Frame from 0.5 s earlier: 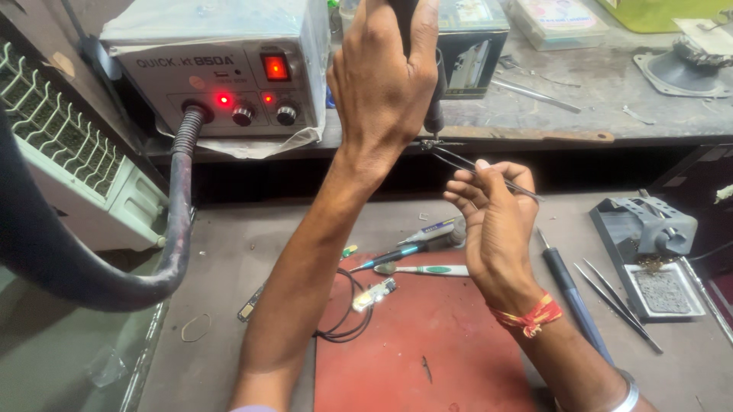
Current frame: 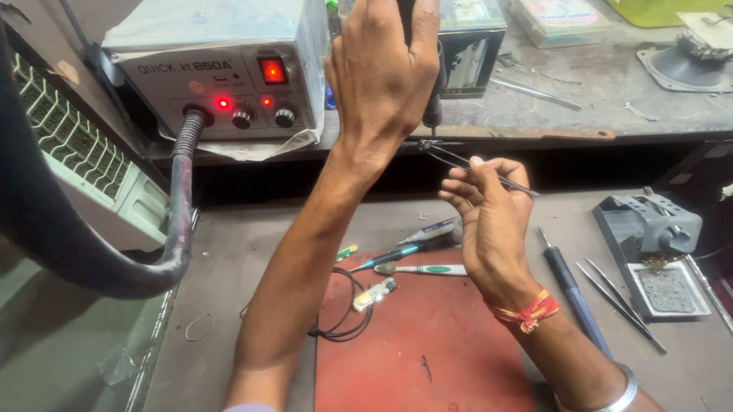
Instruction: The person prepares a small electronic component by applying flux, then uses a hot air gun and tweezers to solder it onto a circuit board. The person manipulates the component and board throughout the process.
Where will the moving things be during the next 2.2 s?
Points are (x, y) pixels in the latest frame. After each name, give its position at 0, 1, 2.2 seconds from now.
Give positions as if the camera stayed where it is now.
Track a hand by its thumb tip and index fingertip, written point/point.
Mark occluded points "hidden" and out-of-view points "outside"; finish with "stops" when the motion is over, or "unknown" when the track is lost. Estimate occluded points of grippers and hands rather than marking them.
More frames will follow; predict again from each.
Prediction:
black hot air gun with hose: (436, 80) (440, 77) (380, 84)
dark metal tweezers: (481, 169) (484, 170) (508, 170)
left hand: outside/(408, 21) outside/(411, 8) (348, 17)/(354, 17)
right hand: (478, 161)/(487, 164) (479, 162)/(486, 164) (502, 159)/(505, 163)

